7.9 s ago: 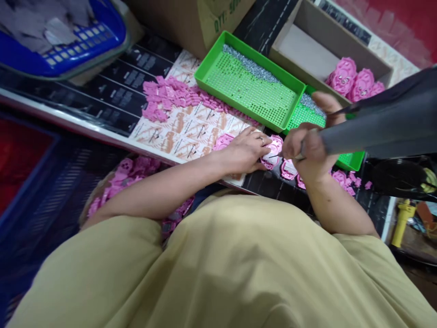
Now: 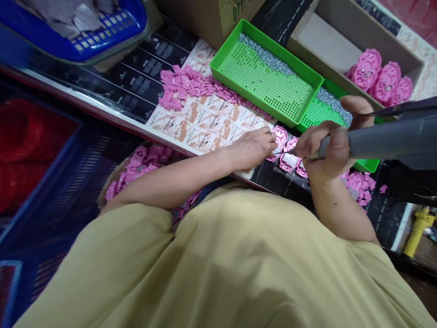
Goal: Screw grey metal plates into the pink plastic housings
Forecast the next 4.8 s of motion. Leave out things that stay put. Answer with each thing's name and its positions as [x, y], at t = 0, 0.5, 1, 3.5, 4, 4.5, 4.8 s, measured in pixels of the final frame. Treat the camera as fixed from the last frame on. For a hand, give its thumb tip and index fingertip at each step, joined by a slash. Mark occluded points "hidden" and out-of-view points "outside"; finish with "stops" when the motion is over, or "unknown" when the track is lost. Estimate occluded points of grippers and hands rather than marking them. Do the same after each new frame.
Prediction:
grey electric screwdriver: [372, 143] [367, 138] hidden outside [407, 82] [387, 111] [369, 113]
left hand: [270, 151]/[268, 152] [268, 151]/[268, 152] [271, 154]/[269, 150] [266, 162]/[271, 144] [267, 162]/[272, 143] [269, 160]/[277, 147] [271, 160]/[277, 147]
right hand: [329, 135]/[345, 105] [305, 138]/[304, 119] unknown

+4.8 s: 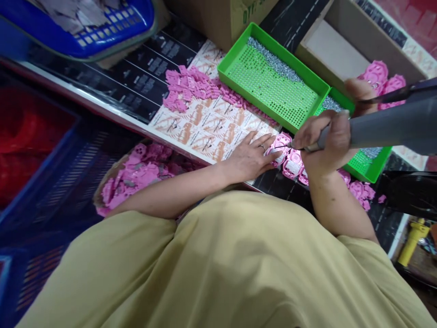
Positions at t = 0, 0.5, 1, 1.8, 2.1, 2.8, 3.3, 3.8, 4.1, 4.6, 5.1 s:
grey electric screwdriver: [376, 129] [366, 127] [365, 121] [411, 138] [430, 145] outside outside outside hidden hidden hidden
pink plastic housing with grey plate: [279, 149] [278, 148] [278, 148] [276, 149] [278, 150] [288, 151] [288, 151] [240, 150] [238, 148] [233, 153] [233, 153]
pink plastic housing with grey plate: [293, 163] [293, 163] [293, 163] [293, 163] [293, 163] [293, 163] [289, 157] [253, 155] [253, 158] [254, 163] [254, 163]
pink plastic housing with grey plate: [306, 173] [306, 173] [306, 173] [306, 173] [306, 173] [306, 173] [305, 167] [271, 166] [273, 168] stops
pink plastic housing with grey plate: [322, 180] [322, 180] [322, 180] [322, 180] [322, 180] [322, 180] [320, 179] [286, 178] stops
pink plastic housing with grey plate: [335, 183] [335, 183] [335, 183] [335, 183] [335, 183] [335, 183] [334, 185] [306, 183] [307, 187] [300, 191] [300, 191]
pink plastic housing with grey plate: hidden hidden hidden hidden hidden [356, 198] [349, 197] [322, 194] [318, 197] [312, 203] [312, 203]
left hand: [273, 166]/[280, 153] [273, 165]/[279, 153] [275, 165]/[279, 155] [274, 164]/[279, 155] [270, 165]/[278, 154] [289, 179]/[300, 165] [286, 183]/[304, 171] [255, 185]/[275, 174] [257, 187]/[276, 173] [201, 117]/[210, 117] [209, 98]/[211, 96]
right hand: [333, 117]/[337, 86] [312, 114]/[321, 96] [315, 111]/[327, 80] unknown

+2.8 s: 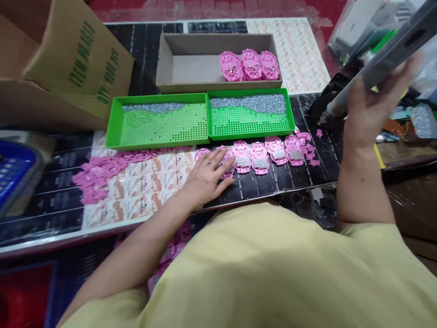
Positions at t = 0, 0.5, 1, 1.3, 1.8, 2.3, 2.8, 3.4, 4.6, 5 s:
grey electric screwdriver: [322, 90] [358, 90] [358, 90] hidden hidden hidden hidden hidden hidden hidden
pink plastic housing with grey plate: [203, 159] [203, 159] [164, 191] [164, 191] [164, 197] stops
pink plastic housing with grey plate: [225, 160] [223, 161] [191, 183] [190, 186] [188, 190] stops
pink plastic housing with grey plate: [242, 157] [242, 158] [211, 180] [209, 182] [206, 185] stops
pink plastic housing with grey plate: [259, 158] [259, 158] [232, 179] [227, 183] stops
pink plastic housing with grey plate: [276, 150] [276, 152] [248, 170] [242, 175] [236, 183] stops
pink plastic housing with grey plate: [294, 150] [293, 152] [265, 169] [262, 174] [254, 183] stops
left hand: [232, 179]/[235, 160] [239, 181]/[246, 161] [214, 204]/[223, 182] [212, 206]/[219, 182] [120, 191]/[135, 183] [120, 171]/[125, 167] [110, 175]/[116, 172] [124, 172]/[132, 171] [139, 189]/[144, 183] [152, 194]/[155, 192]

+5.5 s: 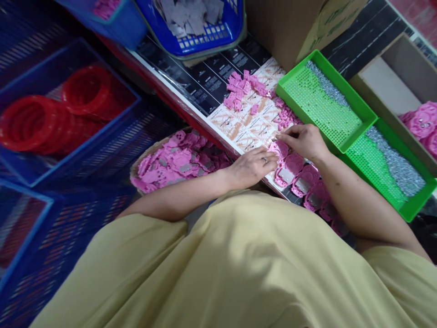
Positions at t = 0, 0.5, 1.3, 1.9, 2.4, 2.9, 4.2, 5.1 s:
left hand: [273, 164]/[274, 168] [274, 164]/[278, 164] [288, 179]/[287, 180] [283, 176]/[286, 178] [276, 124]/[277, 125] [270, 116]/[272, 118] [303, 180]/[303, 183] [316, 200]/[315, 204]
right hand: [277, 137]/[280, 139] [282, 128]/[287, 127] [307, 149]/[306, 149] [290, 152]/[293, 150] [292, 131]/[287, 129] [294, 127]/[288, 127] [314, 156]/[319, 160] [323, 172]/[324, 173]

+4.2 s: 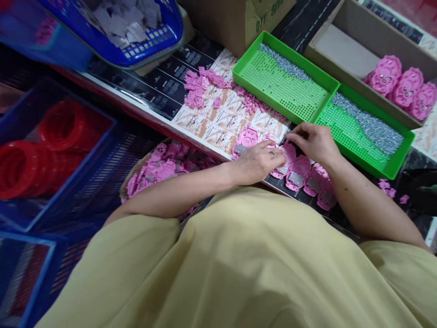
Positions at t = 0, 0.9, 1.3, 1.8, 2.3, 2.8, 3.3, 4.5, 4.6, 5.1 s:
left hand: [279, 161]/[281, 165] [297, 178]/[298, 183] [294, 180]/[293, 183] [289, 160]/[292, 162] [240, 111]/[242, 112] [245, 107]/[245, 107] [310, 180]/[310, 183] [324, 179]/[325, 179] [333, 171]/[338, 164] [337, 200]/[348, 191]
right hand: [287, 136]/[293, 139] [300, 150]/[302, 151] [296, 153]/[299, 153] [301, 137]/[304, 138] [254, 112]/[257, 121] [275, 112]/[270, 115] [325, 159]/[324, 159] [341, 155]/[339, 160] [351, 163]/[345, 165] [367, 172]/[360, 172]

